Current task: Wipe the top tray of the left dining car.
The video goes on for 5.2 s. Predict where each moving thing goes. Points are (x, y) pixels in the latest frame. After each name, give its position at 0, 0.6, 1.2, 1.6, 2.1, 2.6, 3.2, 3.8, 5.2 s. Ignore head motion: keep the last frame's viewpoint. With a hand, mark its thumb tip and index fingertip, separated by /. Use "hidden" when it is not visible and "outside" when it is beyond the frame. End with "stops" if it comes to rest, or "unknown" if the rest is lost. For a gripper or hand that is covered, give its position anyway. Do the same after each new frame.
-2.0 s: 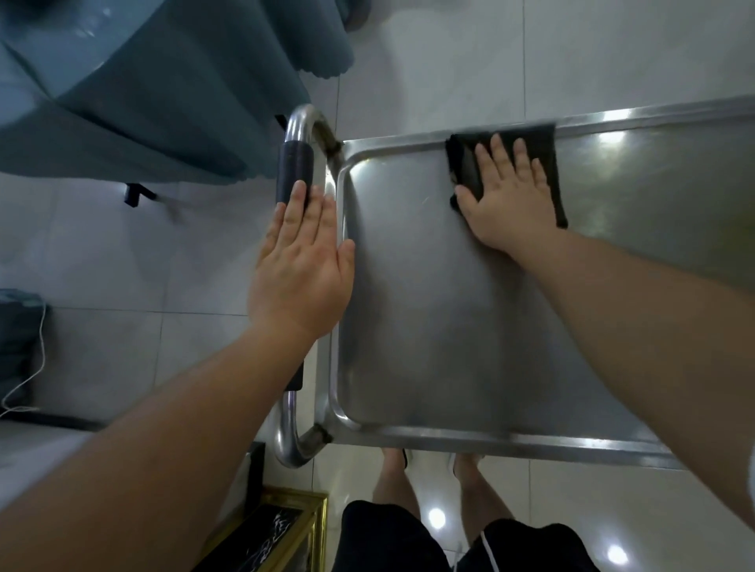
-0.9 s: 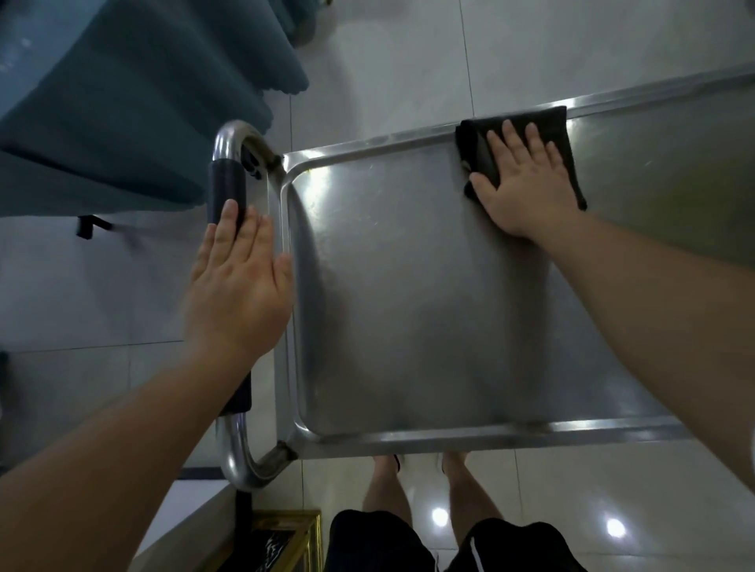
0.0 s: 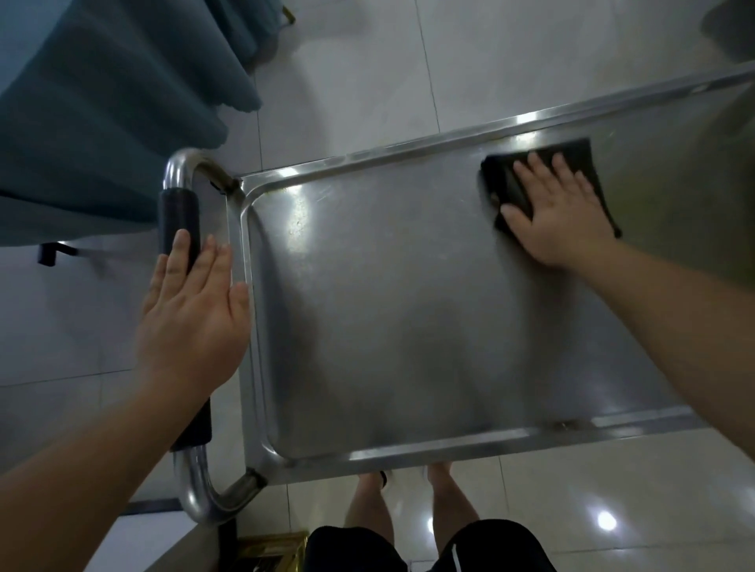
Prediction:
black folded cloth: (549, 192) (583, 304) (304, 412) (450, 374) (399, 322) (423, 281) (288, 300) (529, 165) (288, 204)
left hand: (235, 278)/(214, 242) (234, 279)/(214, 242) (230, 276)/(215, 239) (227, 276)/(216, 239) (222, 274)/(211, 233) (220, 273)/(199, 230) stops
right hand: (506, 206)/(521, 166) (541, 317)/(554, 270) (268, 442)/(275, 390) (417, 403)/(412, 349) (353, 315)/(392, 284) (384, 306)/(390, 263) (237, 334)/(242, 283) (480, 154)/(518, 138) (245, 222)/(253, 185)

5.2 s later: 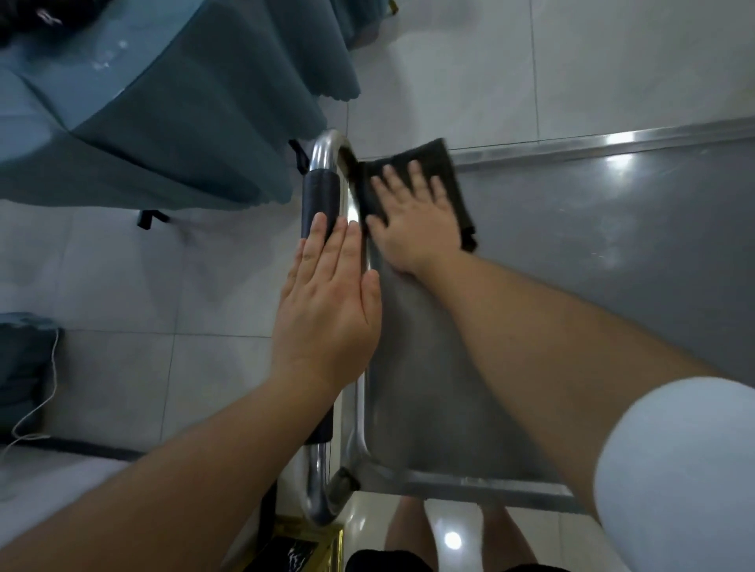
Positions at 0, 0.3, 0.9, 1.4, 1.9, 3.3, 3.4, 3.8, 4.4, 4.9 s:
black folded cloth: (415, 198) (420, 288) (486, 404) (606, 426) outside outside outside outside outside (653, 186)
left hand: (366, 266)/(346, 220) (368, 266)/(349, 217) (381, 272)/(365, 219) (402, 300)/(402, 242) (551, 338)/(534, 286) (635, 324)/(601, 276) (635, 325)/(602, 277) (631, 324)/(598, 277) (636, 326)/(600, 279) (638, 327)/(599, 279)
right hand: (371, 212)/(380, 175) (367, 311)/(371, 266) (430, 408)/(442, 353) (547, 427)/(549, 372) (740, 432)/(730, 372) outside/(744, 302) outside outside outside (617, 203)/(601, 162)

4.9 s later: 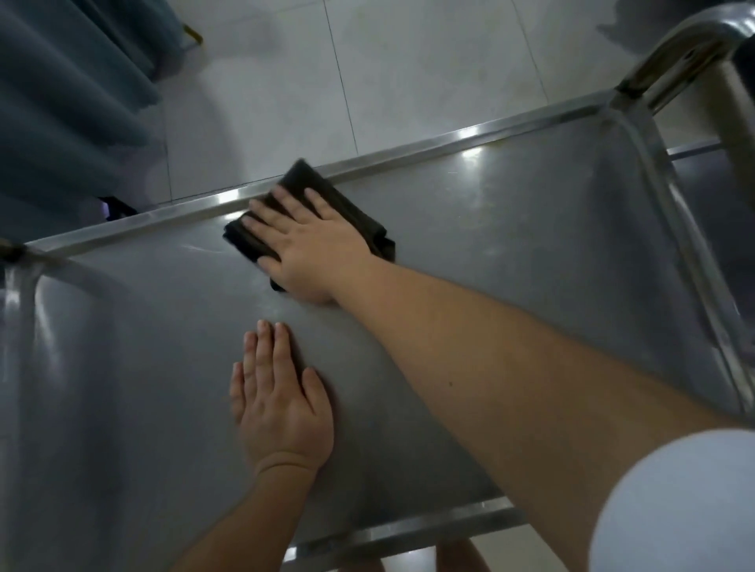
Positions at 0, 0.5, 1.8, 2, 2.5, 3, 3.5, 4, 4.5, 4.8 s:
black folded cloth: (307, 226) (554, 130) (608, 273) (568, 157) (592, 294) (544, 353) (463, 179) (493, 459) (363, 186) (390, 306)
right hand: (264, 252)/(253, 211) (512, 133)/(516, 96) (558, 280)/(562, 233) (524, 157)/(540, 114) (543, 310)/(553, 255) (495, 375)/(493, 316) (418, 190)/(434, 143) (443, 487)/(441, 420) (317, 200)/(327, 152) (342, 323)/(353, 269)

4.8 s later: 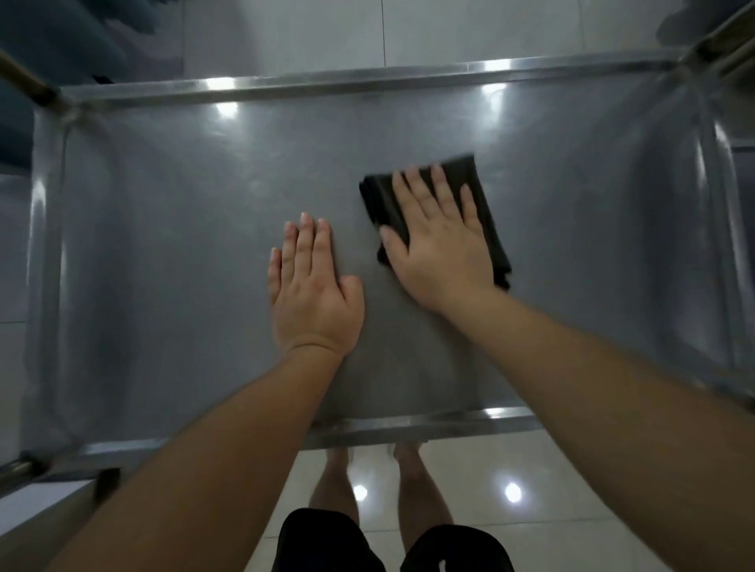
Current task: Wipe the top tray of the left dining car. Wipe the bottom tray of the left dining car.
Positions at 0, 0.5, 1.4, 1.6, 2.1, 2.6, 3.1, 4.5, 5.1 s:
black folded cloth: (434, 222) (406, 387) (327, 284) (312, 381) (331, 428) outside outside (206, 360) (285, 346)
left hand: (342, 274)/(314, 220) (196, 310)/(181, 261) (202, 314)/(179, 265) (205, 312)/(180, 264) (214, 357)/(201, 308) outside/(231, 547) outside (155, 408)/(146, 405) (154, 395)/(157, 399)
right hand: (386, 229)/(402, 180) (361, 393)/(373, 337) (274, 286)/(312, 232) (249, 415)/(289, 334) (315, 464)/(279, 408) outside outside (225, 380)/(222, 359) (254, 355)/(259, 322)

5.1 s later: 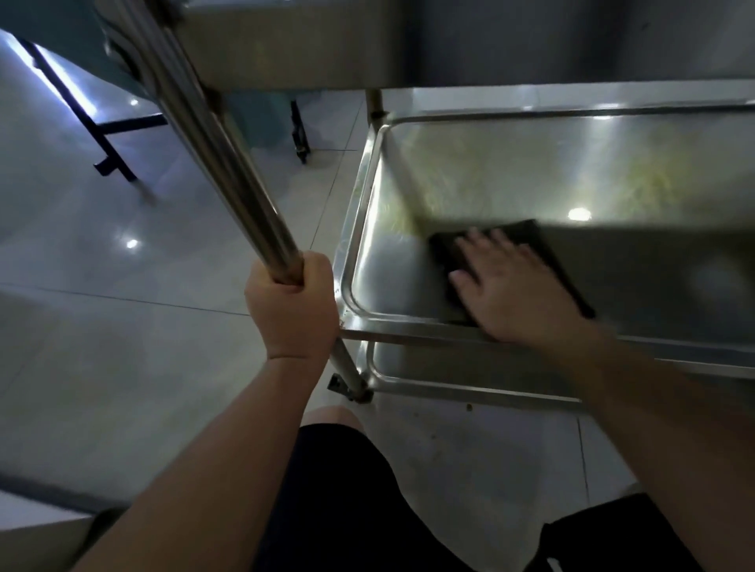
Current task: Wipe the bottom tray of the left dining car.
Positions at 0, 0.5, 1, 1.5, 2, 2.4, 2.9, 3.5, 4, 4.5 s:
black folded cloth: (501, 271) (384, 256) (395, 196) (392, 282) (493, 314) (624, 329) outside outside outside outside
left hand: (308, 261)/(300, 284) (309, 260)/(305, 282) (310, 257)/(308, 288) (310, 257)/(309, 279) (319, 260)/(310, 269) (419, 343)/(402, 296) (666, 353)/(656, 293) outside outside outside
right hand: (454, 270)/(459, 236) (339, 261)/(335, 225) (350, 194)/(360, 168) (334, 307)/(324, 265) (439, 350)/(425, 296) (562, 357)/(545, 301) outside outside outside outside

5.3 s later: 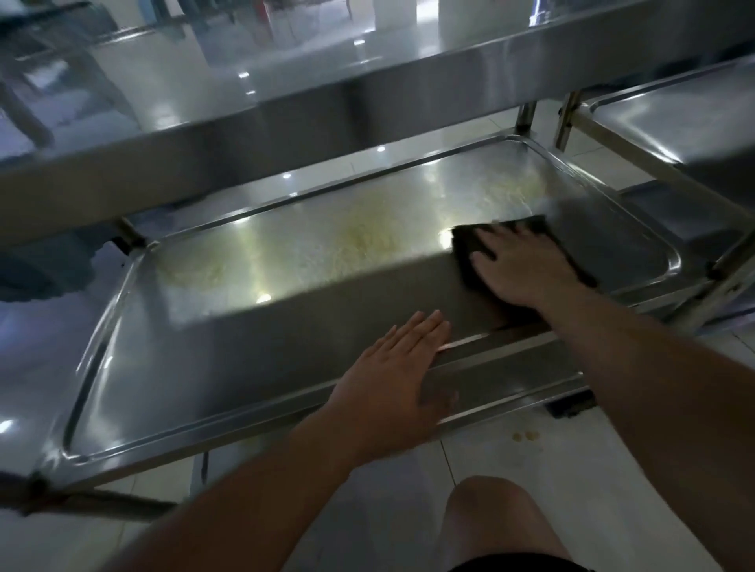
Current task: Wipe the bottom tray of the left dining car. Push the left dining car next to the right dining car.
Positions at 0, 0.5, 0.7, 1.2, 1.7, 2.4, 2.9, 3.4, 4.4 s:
black folded cloth: (517, 259) (388, 301) (409, 297) (327, 304) (455, 279) (436, 308) (296, 329) (220, 358) hidden
left hand: (455, 388)/(448, 317) (223, 381)/(208, 355) (224, 381)/(209, 350) (209, 387)/(195, 348) (197, 391)/(191, 366) (196, 385)/(188, 358) (176, 384)/(180, 350) (123, 398)/(128, 374) unknown
right hand: (473, 252)/(477, 227) (342, 297)/(351, 266) (363, 295)/(369, 265) (283, 298)/(305, 268) (417, 266)/(443, 246) (401, 303)/(409, 273) (244, 326)/(263, 292) (157, 418)/(186, 342) unknown

